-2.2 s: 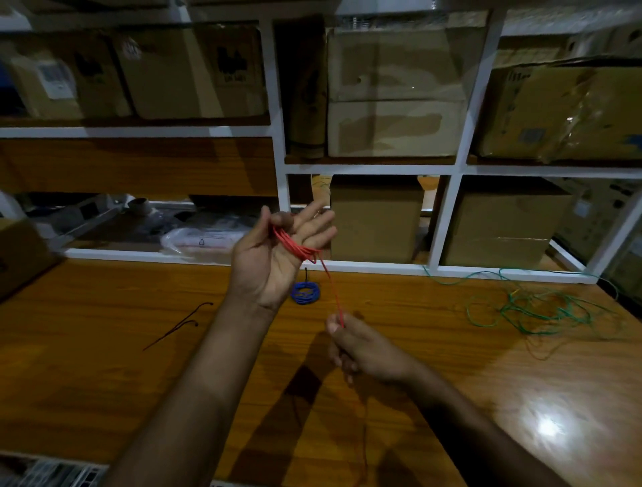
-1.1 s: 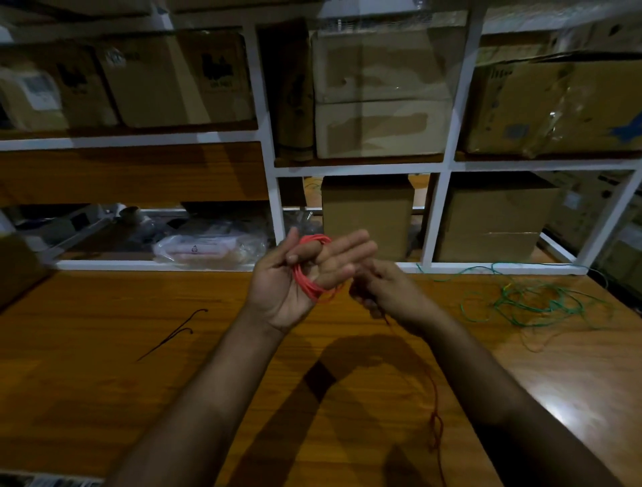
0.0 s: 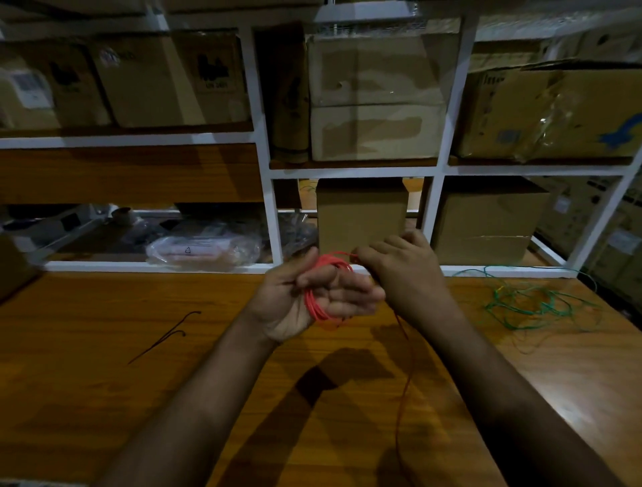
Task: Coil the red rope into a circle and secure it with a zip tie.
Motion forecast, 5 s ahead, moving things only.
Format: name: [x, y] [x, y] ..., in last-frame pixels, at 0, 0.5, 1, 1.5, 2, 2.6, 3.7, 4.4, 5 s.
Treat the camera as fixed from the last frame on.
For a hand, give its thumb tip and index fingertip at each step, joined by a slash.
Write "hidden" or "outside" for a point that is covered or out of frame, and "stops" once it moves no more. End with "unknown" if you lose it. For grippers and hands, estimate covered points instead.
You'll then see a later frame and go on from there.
red rope: [325, 289] [296, 264] [318, 265] [324, 297] [310, 283] [297, 307] [322, 292] [289, 236] [325, 269]
left hand: [330, 249]/[325, 286] [280, 225]/[296, 243] [335, 270]/[330, 283] [329, 263]/[312, 293] [311, 257]/[322, 280] [293, 264]/[282, 303] [325, 259]/[316, 305] [305, 234]/[314, 252] [312, 228]/[314, 263]
right hand: [368, 265]/[358, 257] [326, 306]/[322, 323] [349, 284]/[343, 302] [352, 265]/[346, 273] [321, 280]/[316, 294] [332, 256]/[321, 262] [356, 247]/[346, 257] [332, 302]/[328, 322] [348, 244]/[338, 265]

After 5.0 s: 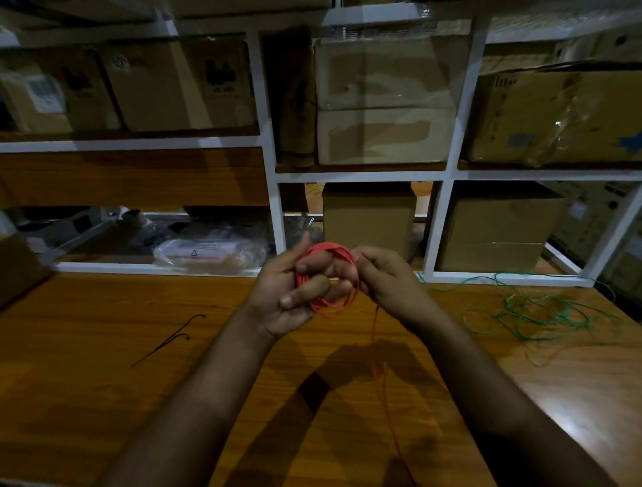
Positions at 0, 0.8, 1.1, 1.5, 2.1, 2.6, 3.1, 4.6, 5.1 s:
red rope: [327, 276] [292, 256] [322, 281] [299, 260] [293, 274] [312, 260] [301, 243] [302, 246] [317, 305]
left hand: [315, 234]/[316, 270] [315, 265]/[311, 271] [314, 242]/[340, 292] [284, 225]/[304, 242] [311, 281]/[313, 290] [294, 223]/[301, 248] [324, 249]/[327, 247] [325, 249]/[327, 246] [327, 283]/[319, 324]
right hand: [351, 251]/[341, 272] [345, 299]/[345, 318] [371, 238]/[368, 245] [337, 281]/[327, 302] [356, 280]/[355, 292] [355, 249]/[350, 266] [322, 295]/[325, 311] [334, 297]/[334, 302] [378, 268]/[364, 254]

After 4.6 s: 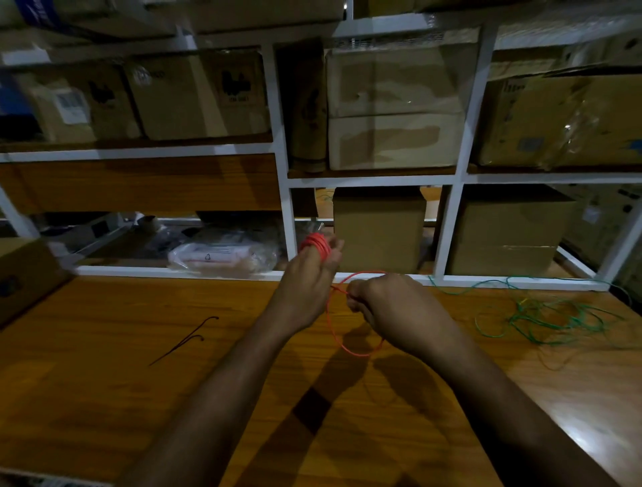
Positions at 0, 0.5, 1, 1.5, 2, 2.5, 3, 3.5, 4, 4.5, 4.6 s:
red rope: [317, 247] [331, 304] [326, 312] [307, 256] [302, 250] [351, 296] [334, 269] [365, 284] [404, 315] [443, 324] [455, 326]
left hand: [339, 250]/[341, 247] [342, 283]/[334, 323] [331, 280]/[320, 308] [297, 224]/[311, 241] [325, 261]/[317, 248] [356, 269]/[364, 316] [307, 246]/[346, 245] [336, 256]/[350, 287] [372, 288]/[393, 329] [423, 285]/[444, 330] [435, 288]/[441, 331]
right hand: [348, 296]/[348, 301] [390, 269]/[377, 255] [405, 235]/[405, 229] [361, 282]/[364, 282] [350, 301]/[354, 312] [392, 241]/[384, 255] [369, 289]/[370, 289] [393, 307]/[388, 297] [424, 311]/[427, 325] [453, 325]/[449, 334] [472, 323]/[468, 334]

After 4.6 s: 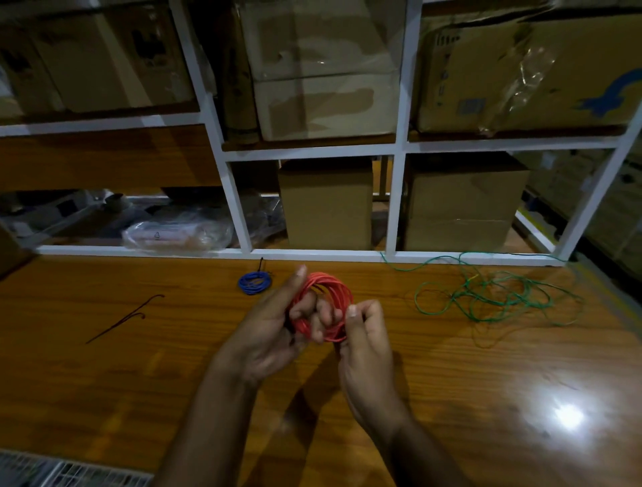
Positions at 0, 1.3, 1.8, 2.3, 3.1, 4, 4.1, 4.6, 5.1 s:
red rope: [322, 306] [318, 325] [314, 327] [292, 337] [123, 313] [58, 346] [55, 345] [91, 331] [153, 331]
black zip tie: [116, 323] [116, 323] [116, 323] [116, 323] [116, 323] [117, 320] [120, 321] [143, 295] [178, 299]
left hand: [303, 266]/[297, 313] [293, 279]/[307, 306] [297, 283]/[313, 310] [271, 287]/[294, 331] [117, 292]/[113, 318] [45, 324]/[40, 340] [40, 324]/[35, 341] [86, 302]/[73, 320] [149, 297]/[135, 315]
right hand: [347, 303]/[340, 315] [332, 311]/[326, 300] [329, 305]/[328, 317] [303, 307]/[291, 329] [132, 304]/[141, 310] [132, 315]/[146, 309] [136, 312]/[145, 306] [170, 280]/[165, 283] [197, 286]/[191, 293]

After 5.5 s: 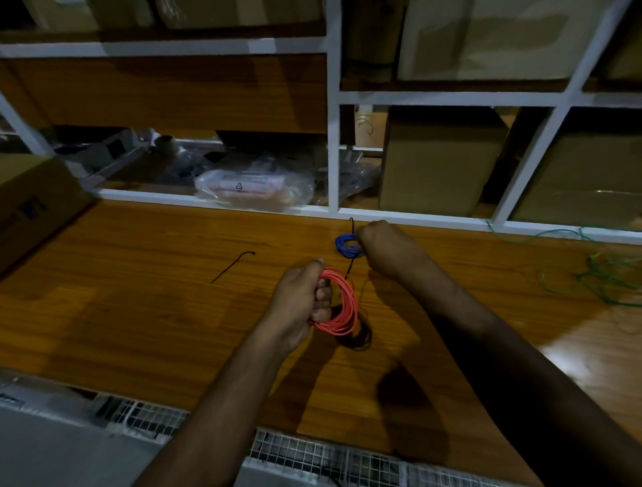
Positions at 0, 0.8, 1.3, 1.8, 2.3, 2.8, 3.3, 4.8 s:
red rope: [336, 302] [319, 297] [322, 292] [331, 293] [332, 303] [342, 311] [351, 305] [352, 297]
black zip tie: [350, 266] [317, 300] [322, 291] [335, 281] [332, 289] [341, 293] [348, 300] [344, 292]
left hand: [322, 261]/[320, 282] [306, 254]/[308, 283] [303, 251]/[309, 280] [317, 254]/[327, 276] [322, 258]/[330, 286] [336, 268]/[336, 295] [331, 260]/[331, 292] [336, 254]/[347, 280]
right hand: [370, 250]/[362, 246] [312, 249]/[318, 264] [315, 248]/[321, 265] [327, 254]/[317, 256] [330, 273]/[322, 261] [338, 277]/[334, 269] [344, 268]/[348, 264] [363, 285]/[353, 268]

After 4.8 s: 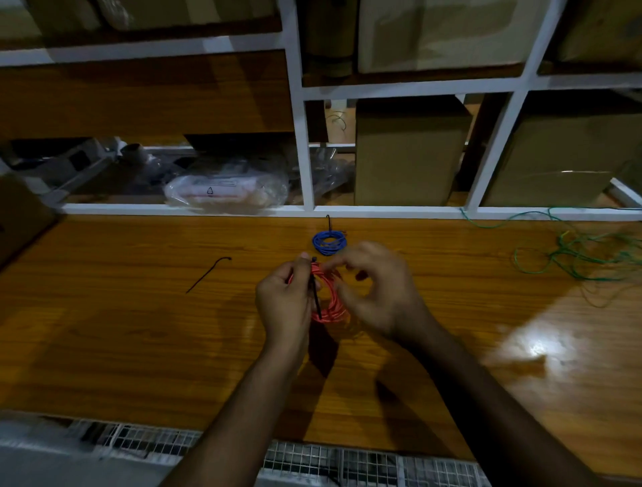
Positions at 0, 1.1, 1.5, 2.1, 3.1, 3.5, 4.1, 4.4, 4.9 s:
red rope: [325, 295] [334, 306] [335, 309] [335, 308] [336, 298] [335, 297] [336, 295] [338, 300] [325, 302]
black zip tie: [315, 291] [332, 290] [335, 293] [337, 288] [345, 281] [345, 281] [346, 274] [343, 272] [315, 268]
left hand: [305, 254]/[318, 279] [310, 260]/[323, 277] [315, 262]/[326, 278] [317, 264]/[325, 270] [323, 261]/[331, 263] [321, 259]/[327, 260] [326, 258]/[333, 260] [322, 257]/[332, 264] [300, 258]/[312, 276]
right hand: [334, 282]/[322, 266] [333, 266]/[330, 283] [334, 269]/[334, 285] [328, 263]/[334, 280] [333, 256]/[340, 273] [332, 258]/[337, 274] [330, 250]/[329, 254] [330, 249]/[336, 250] [318, 245]/[323, 248]

